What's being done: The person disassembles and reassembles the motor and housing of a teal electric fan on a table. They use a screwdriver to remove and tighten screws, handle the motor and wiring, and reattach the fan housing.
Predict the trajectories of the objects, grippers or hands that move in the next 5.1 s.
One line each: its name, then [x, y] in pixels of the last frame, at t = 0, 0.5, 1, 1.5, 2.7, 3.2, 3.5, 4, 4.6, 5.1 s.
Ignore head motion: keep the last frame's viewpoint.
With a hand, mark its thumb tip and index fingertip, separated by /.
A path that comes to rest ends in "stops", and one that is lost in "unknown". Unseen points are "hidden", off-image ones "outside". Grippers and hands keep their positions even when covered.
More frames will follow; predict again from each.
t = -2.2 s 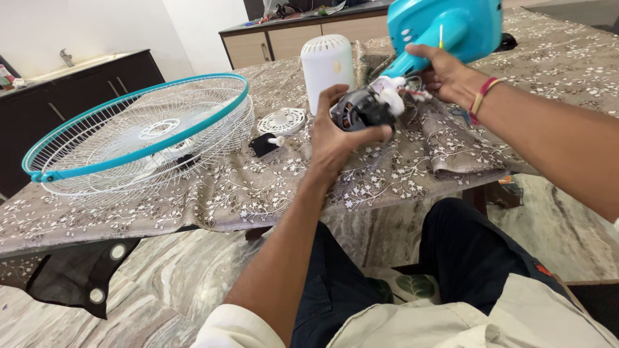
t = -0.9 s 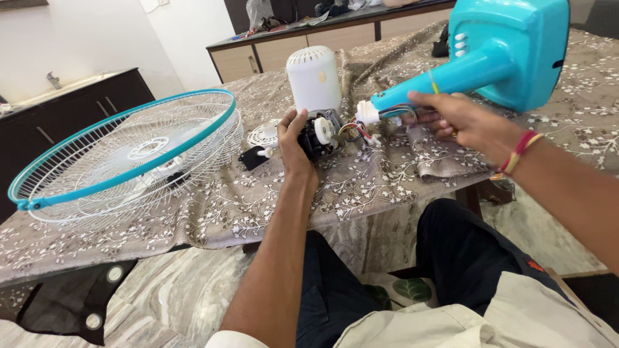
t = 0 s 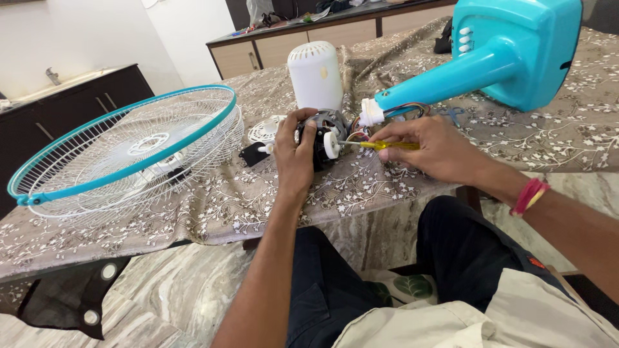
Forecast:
yellow screwdriver: [385, 145] [379, 150] [389, 149] [388, 150] [384, 152] [387, 147] [385, 148] [384, 152] [380, 175] [365, 174]
left hand: [310, 123]/[312, 113] [347, 169]/[330, 130] [348, 171]/[334, 137] [348, 172]/[334, 136] [351, 172]/[332, 138] [345, 169]/[333, 139] [345, 168]/[331, 137] stops
right hand: [376, 156]/[369, 140] [389, 150]/[379, 146] [389, 158]/[383, 146] [389, 155]/[384, 147] [390, 147]/[382, 155] [387, 155]/[378, 140] [376, 156]/[379, 145] [376, 164]/[374, 145] [367, 159]/[371, 153] [347, 157]/[347, 149]

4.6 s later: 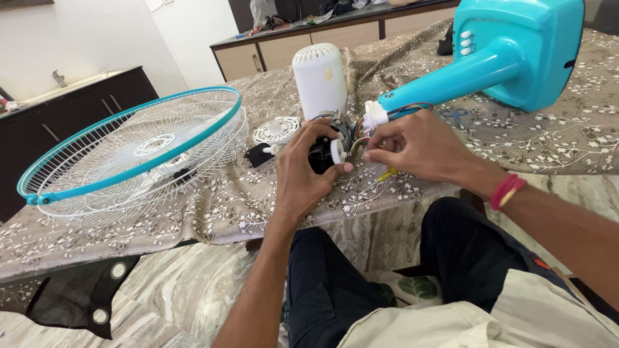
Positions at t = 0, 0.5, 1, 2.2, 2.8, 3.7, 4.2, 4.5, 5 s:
yellow screwdriver: [386, 176] [371, 175] [370, 175] [359, 144] [393, 136] [363, 178] [384, 160] [394, 160] [423, 148]
flat brass link strip: hidden hidden hidden [361, 162] [361, 162] [364, 165] [366, 166] [370, 168] [395, 146]
left hand: [356, 171]/[334, 137] [354, 171]/[333, 139] [355, 172]/[332, 139] [335, 134]/[331, 122] [261, 168]/[260, 166] [264, 178]/[265, 171] stops
right hand: [373, 160]/[377, 154] [353, 158]/[353, 150] [356, 156]/[356, 153] [339, 132]/[345, 116] [380, 123]/[384, 123] [358, 161]/[377, 155] [374, 152]/[391, 149] [369, 157]/[392, 154] [391, 146]/[402, 141]

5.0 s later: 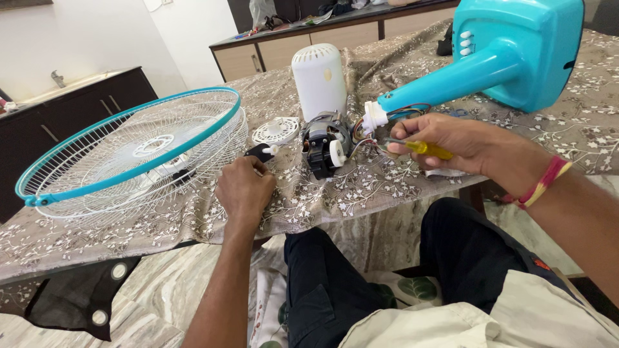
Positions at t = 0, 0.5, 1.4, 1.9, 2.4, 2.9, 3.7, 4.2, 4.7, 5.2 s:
teal fan stand with base: [498, 60] [498, 60] [498, 60] [498, 60] [498, 60] [498, 60] [506, 52] [488, 40] [495, 45] [490, 53]
fan motor with gearbox: [326, 144] [326, 144] [326, 144] [326, 144] [326, 144] [329, 146] [323, 98] [328, 103] [336, 110] [334, 122]
yellow screwdriver: [423, 148] [411, 150] [346, 166] [386, 120] [407, 132] [433, 137] stops
flat brass link strip: [395, 146] [381, 135] [314, 131] [253, 161] [253, 168] [253, 179] stops
left hand: [261, 179]/[264, 171] [261, 177]/[262, 171] [320, 135]/[322, 141] [239, 170]/[243, 171] [274, 152]/[271, 158] [325, 124]/[313, 151] [344, 113]/[304, 90] [350, 131]/[308, 69] [354, 118]/[306, 76] [313, 80]/[330, 127]
right hand: [391, 147]/[401, 141] [391, 147]/[390, 139] [328, 154]/[337, 142] [376, 93]/[378, 116] [406, 132]/[415, 132] [437, 99]/[433, 101] [465, 46]/[453, 58] [459, 29]/[443, 47] [468, 41]/[450, 51] [460, 54]/[445, 64]

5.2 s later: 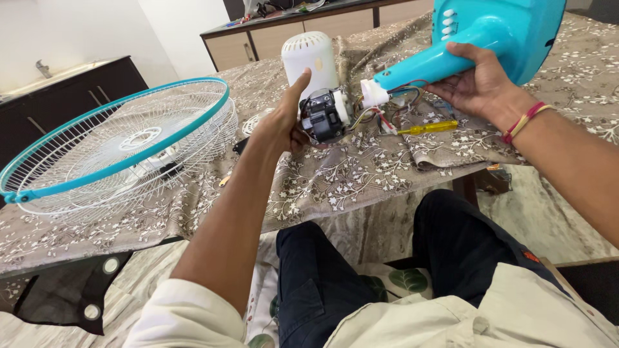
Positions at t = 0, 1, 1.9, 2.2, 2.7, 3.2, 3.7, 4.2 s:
fan motor with gearbox: [324, 115] [378, 101] [332, 108] [332, 108] [333, 113] [340, 109] [338, 116] [340, 115]
left hand: [302, 72]/[320, 121] [363, 126]/[345, 84] [320, 105]/[323, 118] [319, 117]/[323, 121] [320, 140]/[306, 142] [376, 131]/[378, 87] [355, 126]/[348, 86] [365, 118]/[357, 93]
right hand: [451, 45]/[436, 56] [476, 33]/[457, 53] [452, 46]/[443, 60] [454, 46]/[445, 59] [450, 49]/[443, 60] [451, 52]/[446, 61] [447, 53]/[441, 64] [427, 77]/[444, 101]

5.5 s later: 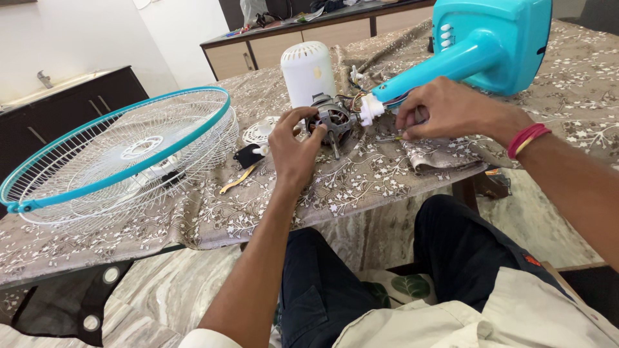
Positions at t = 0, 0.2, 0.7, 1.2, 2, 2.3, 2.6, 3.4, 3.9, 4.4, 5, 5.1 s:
teal fan stand with base: [474, 53] [474, 53] [474, 53] [474, 53] [478, 50] [479, 45] [478, 44] [482, 44] [481, 48] [481, 48] [486, 52] [486, 52]
fan motor with gearbox: [331, 121] [331, 121] [330, 122] [331, 122] [340, 118] [335, 109] [333, 109] [333, 118] [325, 129] [323, 132] stops
yellow screwdriver: [403, 137] [405, 137] [411, 77] [402, 131] [417, 136] stops
left hand: [321, 127]/[316, 112] [321, 134]/[316, 111] [308, 144]/[300, 117] [312, 153]/[304, 125] [355, 150]/[332, 95] [352, 110]/[328, 93] [348, 97]/[328, 94] [340, 65]/[321, 96] [323, 86]/[317, 118] [322, 100]/[312, 115] [329, 100]/[312, 116] [335, 106]/[314, 112]
right hand: [407, 141]/[405, 129] [409, 145]/[406, 137] [403, 89]/[413, 99] [397, 143]/[396, 138] [371, 134]/[360, 89] [378, 104]/[356, 76] [358, 73]/[360, 74] [368, 75]/[367, 83] [374, 81]/[352, 91] [374, 87]/[354, 90] [425, 36]/[415, 43] [436, 45]/[425, 54]

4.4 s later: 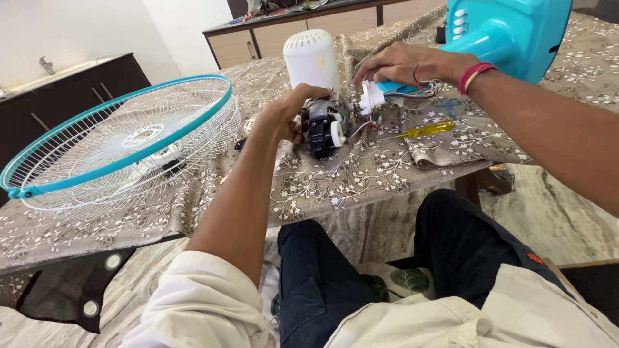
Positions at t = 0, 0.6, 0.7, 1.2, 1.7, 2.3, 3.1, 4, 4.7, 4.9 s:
fan motor with gearbox: [324, 126] [326, 126] [328, 128] [338, 112] [338, 113] [324, 124] [336, 119] [328, 122] stops
yellow screwdriver: [422, 131] [422, 131] [422, 131] [422, 131] [422, 131] [415, 89] [482, 72] [479, 72] [432, 109] [421, 90]
left hand: [324, 93]/[313, 108] [331, 93]/[314, 108] [337, 99]/[315, 105] [350, 126]/[332, 98] [346, 122]/[325, 92] [361, 123]/[359, 95] [346, 141]/[324, 95] [341, 157]/[302, 109] [326, 144]/[302, 105] [325, 141]/[303, 107]
right hand: [378, 80]/[356, 82] [431, 28]/[421, 35] [443, 37]/[431, 46] [456, 48]/[462, 71] [431, 90]/[443, 102] [434, 92]/[432, 86] [475, 63]/[475, 65] [473, 53]/[476, 64] [411, 89]/[404, 109] [408, 99]/[413, 108]

